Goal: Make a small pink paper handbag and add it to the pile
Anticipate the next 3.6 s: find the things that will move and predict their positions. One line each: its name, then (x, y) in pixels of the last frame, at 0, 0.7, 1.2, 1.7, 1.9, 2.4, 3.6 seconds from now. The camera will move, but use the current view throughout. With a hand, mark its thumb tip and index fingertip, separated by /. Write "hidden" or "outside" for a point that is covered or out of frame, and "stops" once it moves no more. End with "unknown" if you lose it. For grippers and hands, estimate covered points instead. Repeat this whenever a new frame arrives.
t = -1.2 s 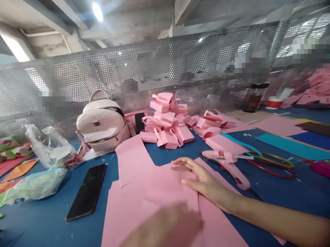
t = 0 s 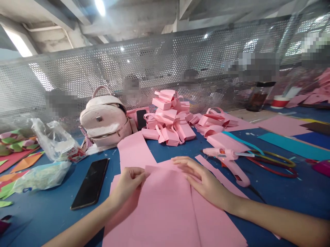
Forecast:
creased pink paper sheet: (165, 206) (163, 209) (167, 213) (151, 211) (146, 214) (142, 224) (145, 218)
left hand: (154, 172)/(139, 187) (153, 173)/(142, 185) (152, 179)/(143, 191) (150, 176)/(139, 186) (147, 179)/(131, 182) (148, 182)/(130, 181) (155, 172)/(156, 168)
right hand: (183, 174)/(173, 164) (160, 234)/(143, 195) (161, 185)/(157, 173) (161, 170)/(172, 176) (161, 173)/(166, 177) (155, 197)/(171, 219) (136, 208)/(154, 228)

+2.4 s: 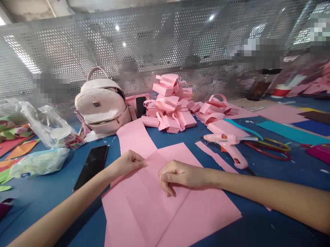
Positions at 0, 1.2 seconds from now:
left hand: (151, 166)/(132, 165) (156, 157)/(157, 154)
right hand: (160, 178)/(174, 198) (142, 188)/(158, 205)

